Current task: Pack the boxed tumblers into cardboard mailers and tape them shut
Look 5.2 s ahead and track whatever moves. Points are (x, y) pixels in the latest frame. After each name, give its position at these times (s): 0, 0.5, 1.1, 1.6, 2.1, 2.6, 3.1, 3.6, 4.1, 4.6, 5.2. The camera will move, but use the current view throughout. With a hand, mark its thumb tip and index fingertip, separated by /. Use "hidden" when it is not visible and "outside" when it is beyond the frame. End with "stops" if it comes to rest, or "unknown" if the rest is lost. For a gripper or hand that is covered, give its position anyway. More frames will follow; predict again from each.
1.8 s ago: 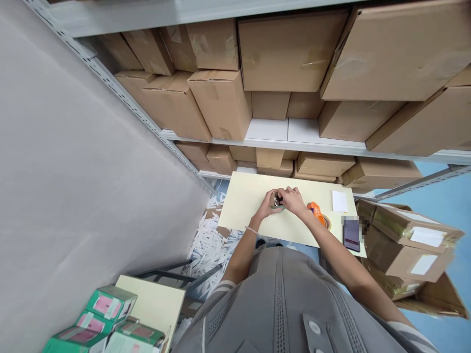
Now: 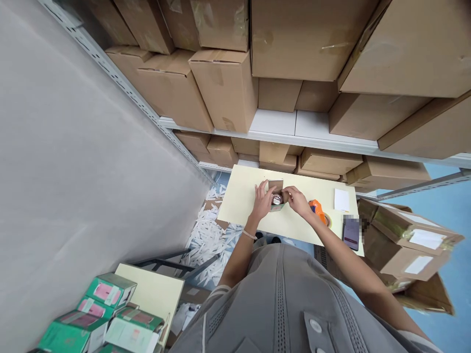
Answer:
green and white tumbler box: (276, 198) (277, 196) (275, 197) (273, 200) (276, 202) (286, 187) (283, 183) (292, 181) stops
white tumbler with silver lid: (277, 199) (277, 199) (277, 199) (274, 200) (290, 195) (325, 192) (324, 198) (317, 202) (310, 185) (334, 179) (331, 185)
left hand: (273, 196)/(276, 188) (277, 206)/(281, 190) (279, 212)/(282, 190) (277, 209)/(279, 189) (279, 209)/(281, 191) (282, 194)/(286, 178) (282, 189)/(281, 172) (305, 214)/(304, 186) (294, 182)/(296, 172) (299, 170)/(306, 167) (313, 183)/(304, 172)
right hand: (292, 198)/(282, 192) (283, 200)/(280, 197) (279, 205)/(279, 194) (277, 204)/(276, 192) (300, 196)/(303, 179) (335, 190)/(343, 177) (329, 193)/(335, 179) (316, 190)/(321, 175) (323, 198)/(297, 194) (326, 195)/(308, 186) (298, 205)/(316, 185)

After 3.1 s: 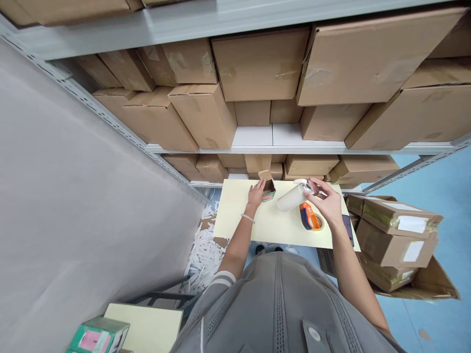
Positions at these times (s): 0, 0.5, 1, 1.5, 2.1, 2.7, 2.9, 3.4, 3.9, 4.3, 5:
white tumbler with silver lid: (294, 197) (288, 201) (274, 186) (286, 176) (284, 181) (283, 181) (282, 182) (289, 183) (283, 185) (278, 184) (285, 187)
left hand: (270, 196)/(267, 180) (290, 216)/(286, 190) (270, 187)/(275, 177) (274, 176)/(282, 172) (287, 186)/(281, 177) (281, 184)/(277, 174) (276, 183)/(277, 176) (278, 181)/(279, 176) (288, 187)/(282, 182) (274, 181)/(276, 180) (275, 181)/(277, 179)
right hand: (306, 193)/(310, 179) (294, 192)/(297, 178) (301, 198)/(280, 198) (300, 195)/(285, 189) (279, 208)/(293, 188) (302, 199)/(283, 191) (299, 200)/(276, 198) (286, 210)/(294, 194) (275, 213)/(295, 193) (302, 198)/(279, 195) (281, 208)/(294, 192)

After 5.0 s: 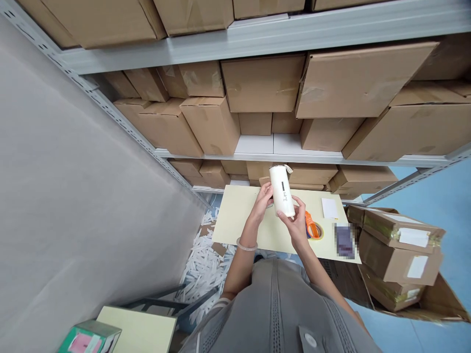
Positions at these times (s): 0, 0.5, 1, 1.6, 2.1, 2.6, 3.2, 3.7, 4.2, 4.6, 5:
green and white tumbler box: hidden hidden (266, 191) (266, 191) (266, 191) (265, 196) (264, 203) (265, 201) stops
white tumbler with silver lid: (283, 191) (280, 195) (293, 202) (282, 206) (286, 209) (295, 206) (272, 192) (273, 194) (271, 198) stops
left hand: (274, 186)/(275, 185) (288, 199)/(275, 187) (295, 216)/(291, 190) (286, 216)/(281, 196) (278, 214)/(269, 194) (268, 199)/(266, 190) (273, 210)/(267, 193) (274, 209)/(266, 189) (269, 206)/(267, 191) stops
right hand: (279, 212)/(292, 198) (275, 216)/(292, 198) (279, 216)/(284, 206) (283, 223)/(303, 194) (289, 215)/(301, 199) (296, 212)/(312, 197) (274, 195)/(282, 179) (274, 198)/(277, 182) (273, 203)/(271, 191) (272, 203)/(269, 194) (272, 203)/(267, 194)

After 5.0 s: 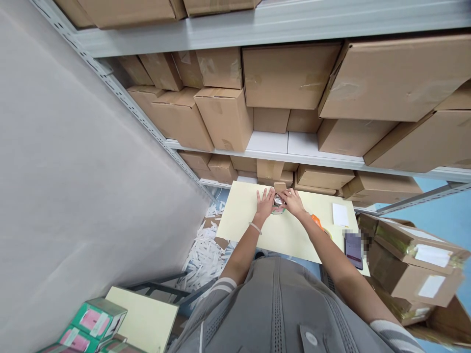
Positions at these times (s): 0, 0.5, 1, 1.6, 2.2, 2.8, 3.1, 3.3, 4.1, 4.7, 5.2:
left hand: (278, 208)/(276, 191) (276, 207)/(275, 192) (276, 208)/(277, 193) (281, 207)/(279, 195) (281, 205)/(279, 199) (280, 205)/(278, 200) (281, 206)/(279, 200) (281, 206)/(279, 199) (279, 205)/(281, 193) (275, 199)/(279, 196) (273, 199)/(279, 190)
right hand: (281, 205)/(276, 195) (281, 205)/(279, 196) (289, 204)/(293, 192) (293, 201)/(292, 198) (293, 199)/(286, 195) (286, 198)/(280, 194) (287, 197)/(284, 196) (289, 196)/(285, 197) (283, 205)/(285, 194) (286, 209)/(280, 198) (288, 198)/(285, 193)

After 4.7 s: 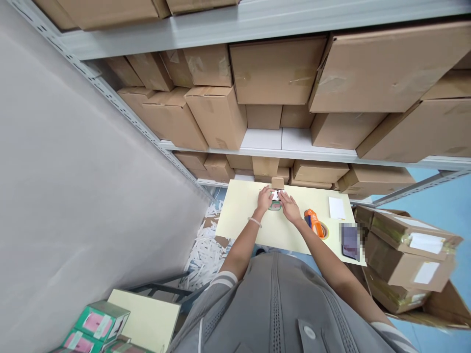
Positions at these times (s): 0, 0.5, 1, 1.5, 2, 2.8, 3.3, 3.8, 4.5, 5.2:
green and white tumbler box: (275, 200) (277, 201) (276, 202) (276, 202) (277, 202) (278, 201) (279, 200) (258, 195) (240, 193) (241, 193)
left hand: (272, 195)/(276, 192) (269, 195)/(275, 186) (272, 197)/(276, 192) (273, 200)/(277, 192) (274, 199)/(277, 193) (274, 197)/(276, 192) (276, 198)/(270, 192) (254, 192)/(251, 188) (235, 189)/(233, 186) (232, 190)/(228, 185)
right hand: (282, 205)/(276, 194) (284, 193)/(281, 189) (282, 196)/(280, 191) (282, 199)/(276, 195) (283, 199)/(279, 194) (285, 196)/(284, 189) (283, 198)/(285, 194) (260, 191)/(262, 187) (236, 192)/(245, 187) (256, 193)/(259, 184)

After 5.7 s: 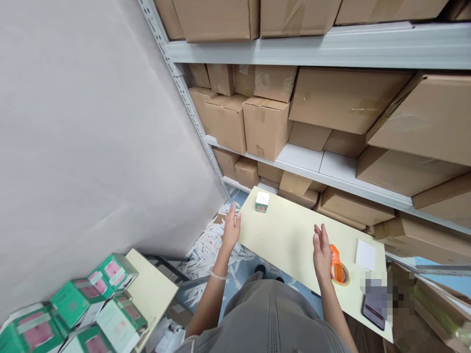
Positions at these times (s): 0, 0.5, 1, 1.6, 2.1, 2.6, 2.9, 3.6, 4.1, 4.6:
left hand: (238, 213)/(234, 204) (205, 251)/(194, 239) outside unknown
right hand: (316, 237)/(323, 226) (280, 229)/(282, 212) (231, 287)/(224, 259) outside outside unknown

